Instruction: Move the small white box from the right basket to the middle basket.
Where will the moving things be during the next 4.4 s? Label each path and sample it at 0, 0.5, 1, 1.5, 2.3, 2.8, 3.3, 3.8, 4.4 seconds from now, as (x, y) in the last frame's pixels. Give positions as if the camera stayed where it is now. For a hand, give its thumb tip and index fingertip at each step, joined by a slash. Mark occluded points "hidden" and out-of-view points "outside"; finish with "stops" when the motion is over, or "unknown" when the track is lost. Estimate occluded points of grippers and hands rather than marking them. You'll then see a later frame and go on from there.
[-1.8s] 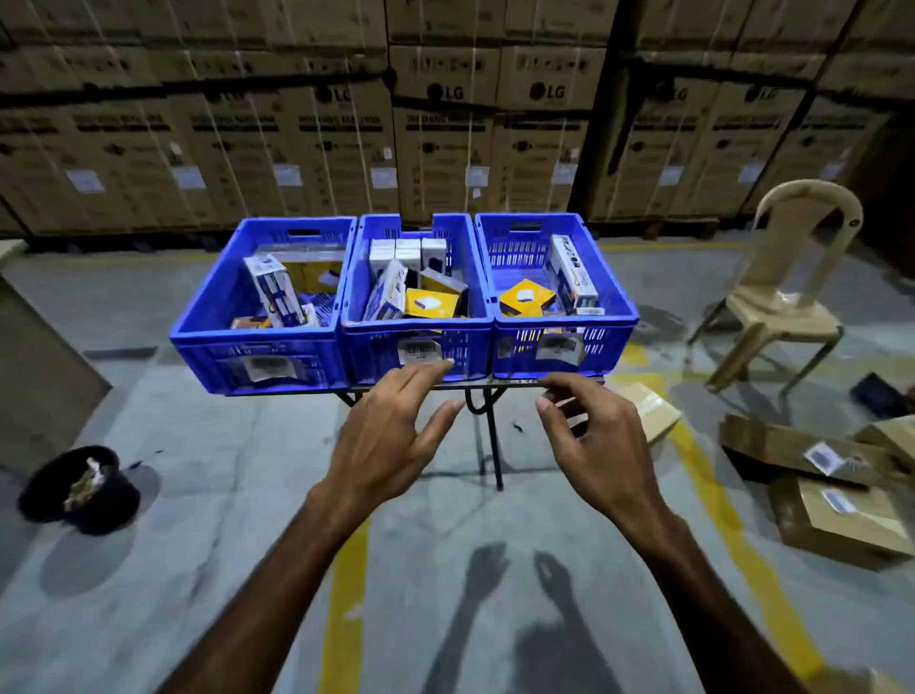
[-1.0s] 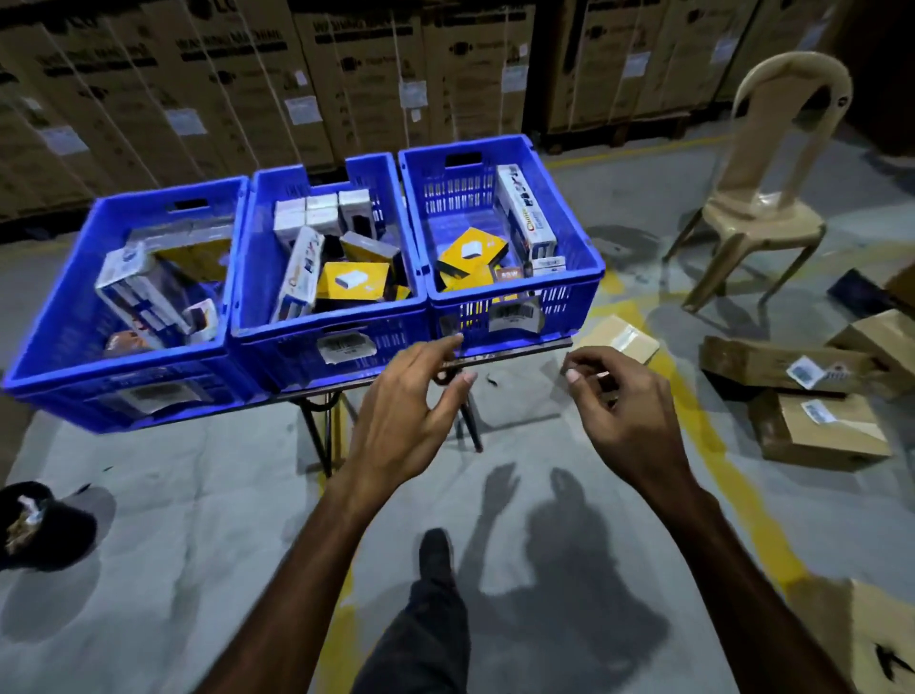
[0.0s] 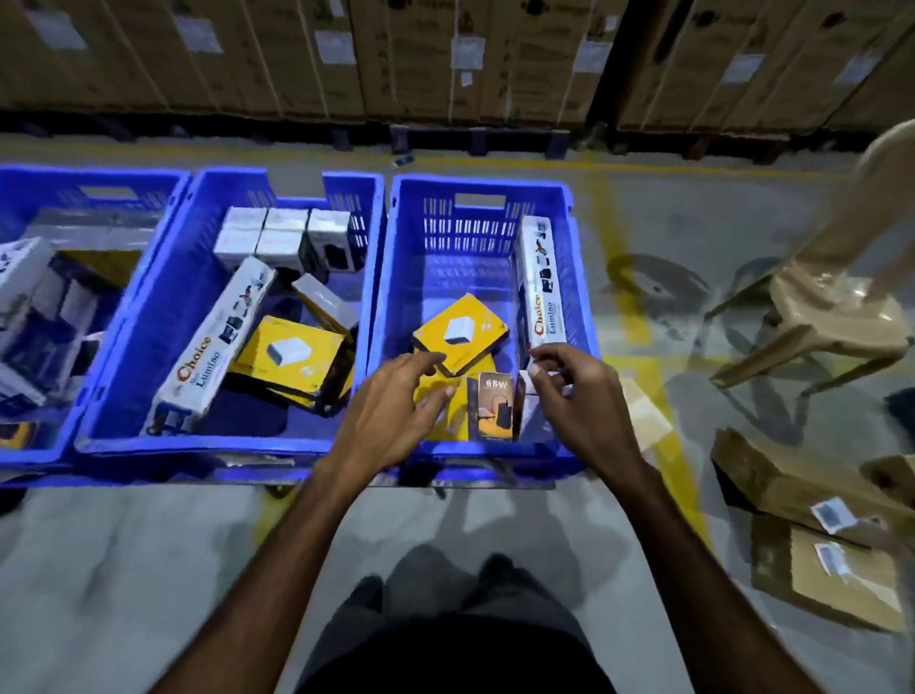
small white box: (532, 408) (532, 408) (539, 413) (535, 401) (567, 353) (575, 283) (418, 298) (299, 342) (310, 418)
white and orange 65W charger box: (495, 405) (495, 405) (500, 410) (493, 417) (495, 423) (480, 339) (295, 347) (220, 325) (264, 311)
left hand: (449, 388)/(444, 354) (503, 382)/(491, 347) (493, 434)/(492, 386) (489, 440)/(490, 385) (537, 410)/(521, 384) (457, 324)/(456, 314) (266, 375)/(263, 349) (196, 320)/(174, 262) (231, 286)/(230, 253)
right hand: (537, 368)/(535, 355) (551, 391)/(544, 367) (571, 412)/(561, 389) (547, 405)/(547, 376) (583, 348)/(617, 336) (611, 296)/(633, 298) (442, 318)/(433, 336) (276, 326)/(294, 275) (322, 338)/(325, 332)

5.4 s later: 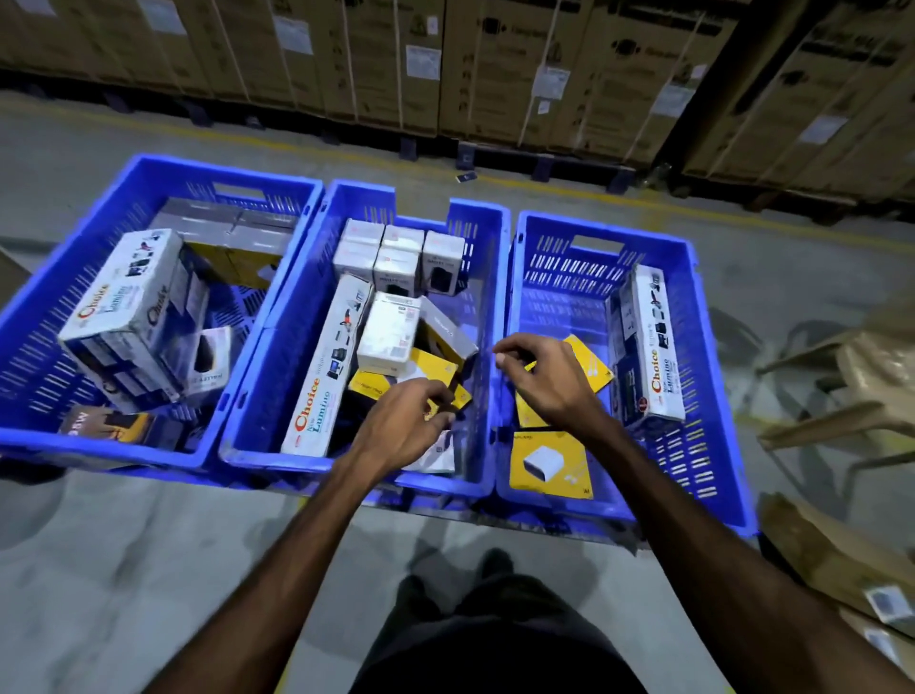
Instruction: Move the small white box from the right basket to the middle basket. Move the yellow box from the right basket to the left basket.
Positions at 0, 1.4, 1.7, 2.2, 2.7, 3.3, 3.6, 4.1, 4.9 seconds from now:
yellow box: (583, 366) (591, 319) (582, 329) (509, 336) (494, 345) (353, 325) (191, 336) (178, 237) (241, 297)
yellow box: (532, 411) (532, 411) (532, 411) (549, 399) (559, 404) (515, 266) (365, 307) (207, 266) (224, 304)
left hand: (453, 414)/(453, 404) (605, 411)/(566, 370) (605, 366)/(585, 335) (520, 364)/(512, 355) (506, 375)/(498, 369) (362, 364)/(362, 362) (176, 375)/(164, 368) (129, 239)/(108, 237) (310, 299)/(309, 301)
right hand: (501, 355)/(496, 354) (604, 309)/(580, 325) (600, 317)/(559, 343) (589, 437)/(552, 368) (577, 412)/(584, 379) (537, 284)/(544, 295) (394, 298)/(407, 316) (208, 229)/(236, 234) (401, 311)/(395, 304)

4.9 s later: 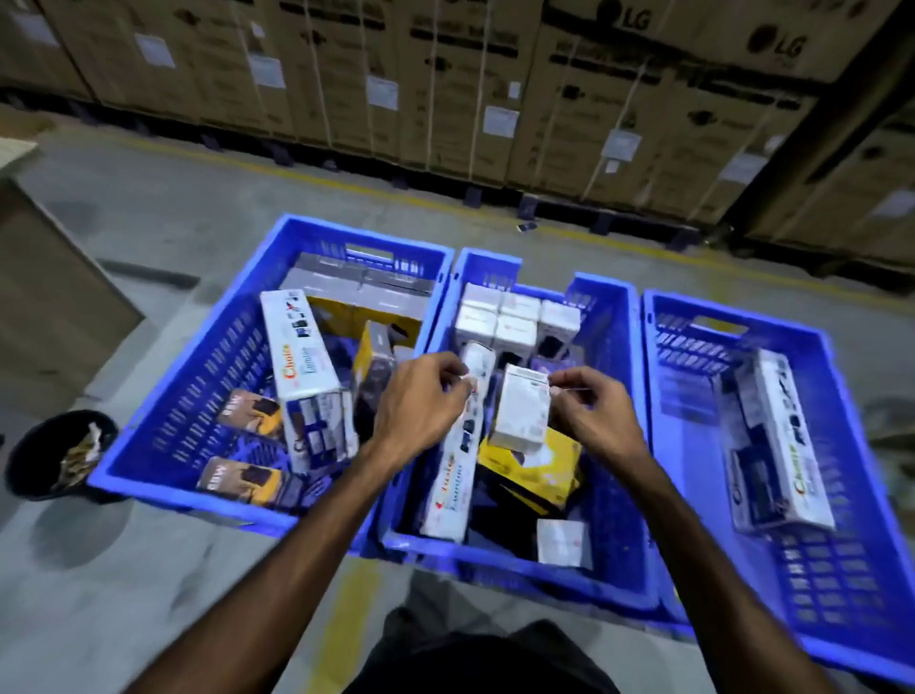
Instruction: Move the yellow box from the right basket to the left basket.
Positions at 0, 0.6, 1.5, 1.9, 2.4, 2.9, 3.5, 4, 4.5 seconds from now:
yellow box: (667, 560) (667, 560) (671, 547) (741, 404) (445, 356) (332, 288) (345, 351) stops
long Choice power strip box: (305, 372) (305, 372) (305, 372) (305, 372) (305, 372) (305, 372) (301, 351) (272, 340) (310, 325)
left hand: (471, 379)/(465, 379) (718, 500)/(716, 483) (696, 473)/(698, 464) (703, 435)/(685, 418) (414, 391)/(382, 356) (332, 294)/(311, 278) (324, 409)/(282, 360) (244, 394)/(226, 366) (292, 409)/(328, 388)
right hand: (554, 395)/(549, 388) (723, 529)/(720, 511) (679, 532)/(691, 519) (794, 424)/(791, 439) (530, 406)/(522, 404) (404, 421)/(397, 420) (399, 406)/(393, 408) (352, 392)/(350, 379) (297, 398)/(346, 313)

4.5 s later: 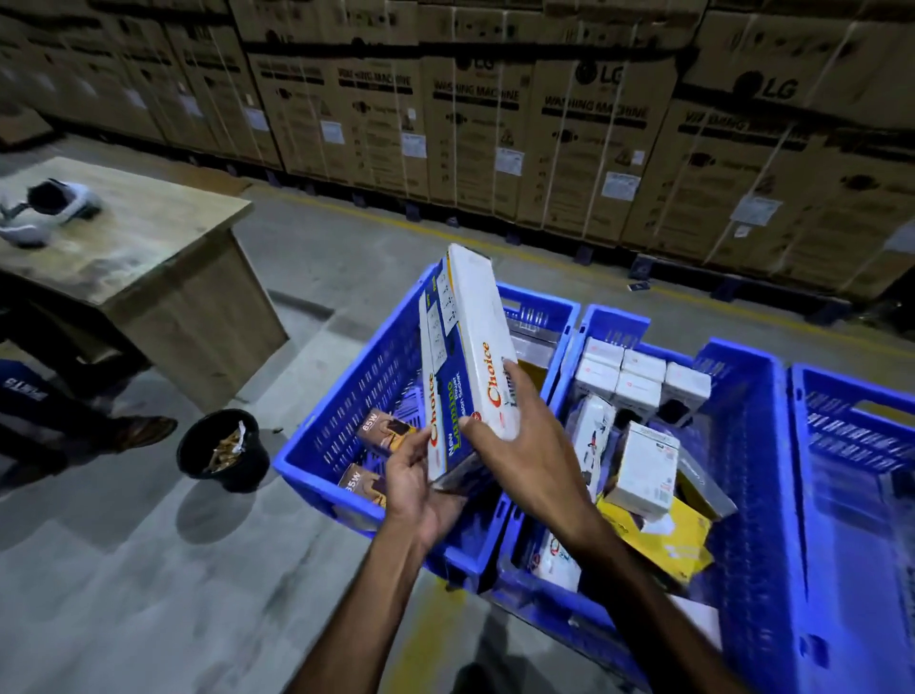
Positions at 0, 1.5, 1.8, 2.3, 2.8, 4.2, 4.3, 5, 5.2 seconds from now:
white and orange 65W charger box: (645, 469) (645, 469) (645, 469) (645, 469) (645, 469) (703, 406) (706, 411) (685, 431) (685, 431)
long Choice power strip box: (466, 361) (861, 555) (857, 549) stops
yellow box: (703, 486) (703, 486) (703, 486) (703, 486) (703, 486) (703, 486) (703, 486) (678, 460) (671, 461)
left hand: (441, 431)/(471, 418) (782, 588)/(783, 579) (688, 574)/(688, 563) (641, 550)/(647, 539) (628, 527)/(631, 521) (643, 533)/(634, 514) (645, 538)/(640, 518) (629, 566)/(676, 478) (606, 542)/(672, 482)
right hand: (465, 420)/(507, 354) (908, 587)/(906, 573) (836, 564)/(826, 551) (704, 594)/(699, 577) (676, 572)/(686, 531) (725, 429)/(757, 399) (748, 433)/(769, 404) (703, 488)/(708, 480) (694, 485)/(703, 477)

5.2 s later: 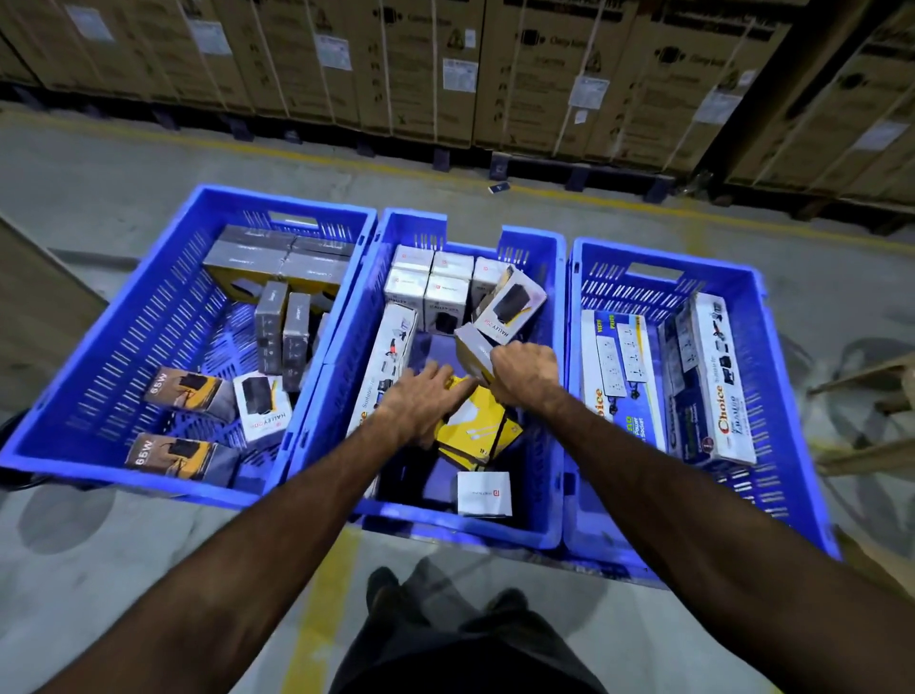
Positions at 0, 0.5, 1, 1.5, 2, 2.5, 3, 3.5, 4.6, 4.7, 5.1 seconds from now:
yellow box: (463, 416) (441, 395) (285, 377) (163, 295) (227, 311) (220, 307) stops
yellow box: (478, 353) (481, 303) (388, 331) (217, 375) (262, 327) (270, 327) stops
yellow box: (493, 438) (493, 438) (493, 438) (493, 438) (493, 438) (493, 438) (445, 414) (461, 368) (536, 343) (540, 344) (531, 348)
yellow box: hidden (486, 441) (486, 441) (486, 441) (486, 441) (486, 441) (486, 441) (486, 441) (482, 421) stops
left hand: (423, 441)/(474, 373) (439, 453)/(430, 375) (275, 402)/(308, 378) (171, 309)/(141, 330) (187, 317)/(169, 318) (336, 395)/(335, 380) (435, 435)/(431, 410) (442, 385)/(421, 365) (487, 453)/(454, 386) (485, 451)/(453, 377) (474, 421)/(448, 405)
right hand: (493, 371)/(503, 362) (510, 301)/(517, 304) (416, 354)/(418, 349) (208, 345)/(238, 353) (270, 317)/(262, 300) (433, 379)/(427, 371) (444, 472)/(447, 381) (480, 354)/(440, 380) (559, 356)/(559, 354) (564, 358)/(562, 356) (555, 360)/(558, 355)

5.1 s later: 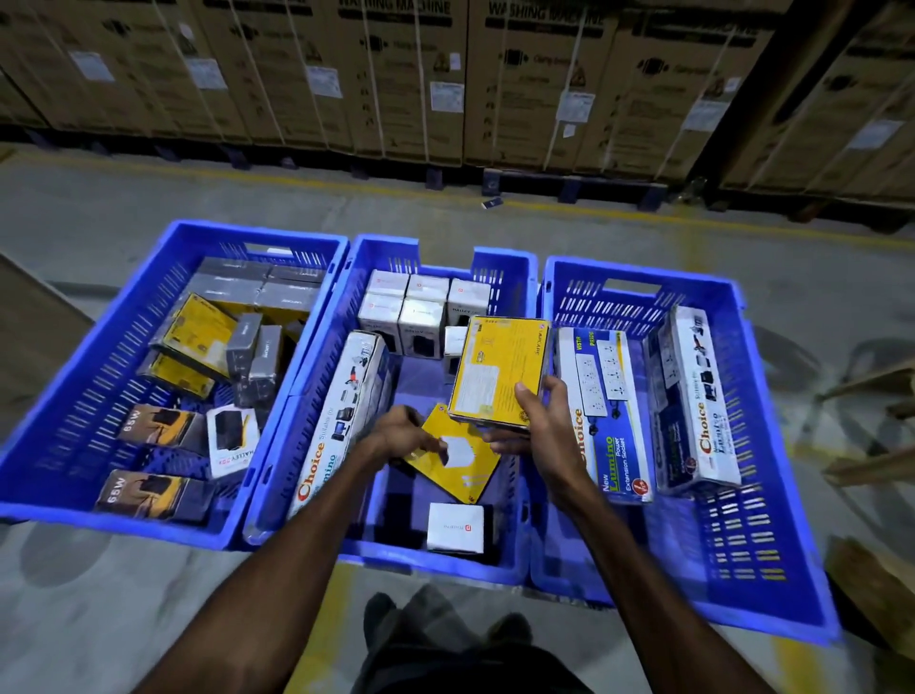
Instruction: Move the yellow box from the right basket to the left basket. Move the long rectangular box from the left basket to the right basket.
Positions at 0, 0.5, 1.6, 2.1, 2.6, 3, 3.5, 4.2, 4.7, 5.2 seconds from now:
yellow box: (500, 371) (421, 368) (207, 333) (207, 333) (207, 333) (207, 333) (207, 333) hidden hidden hidden
yellow box: (453, 452) (333, 399) (228, 332) stops
white and orange 65W charger box: (162, 428) (162, 428) (162, 428) (162, 428) (172, 434) (115, 425) (98, 397) (380, 412) (406, 403) (406, 403)
white Hailey charger box: (233, 439) (233, 439) (233, 439) (233, 439) (220, 450) (177, 459) (213, 375) (430, 418) (452, 392) (452, 392)
left hand: (450, 446)/(423, 430) (300, 437)/(289, 447) (151, 430)/(143, 422) (133, 449)/(150, 406) (145, 443)/(163, 409) (91, 462)/(97, 412) (82, 412)/(100, 390) (379, 400)/(365, 413) (388, 417)/(375, 400) (344, 471)/(334, 449)
right hand: (518, 384)/(524, 378) (435, 375)/(445, 375) (216, 385)/(222, 392) (177, 485)/(186, 442) (232, 478)/(186, 404) (157, 481)/(150, 392) (192, 361)/(211, 371) (430, 402)/(430, 423) (451, 425)/(461, 419) (380, 487)/(393, 469)

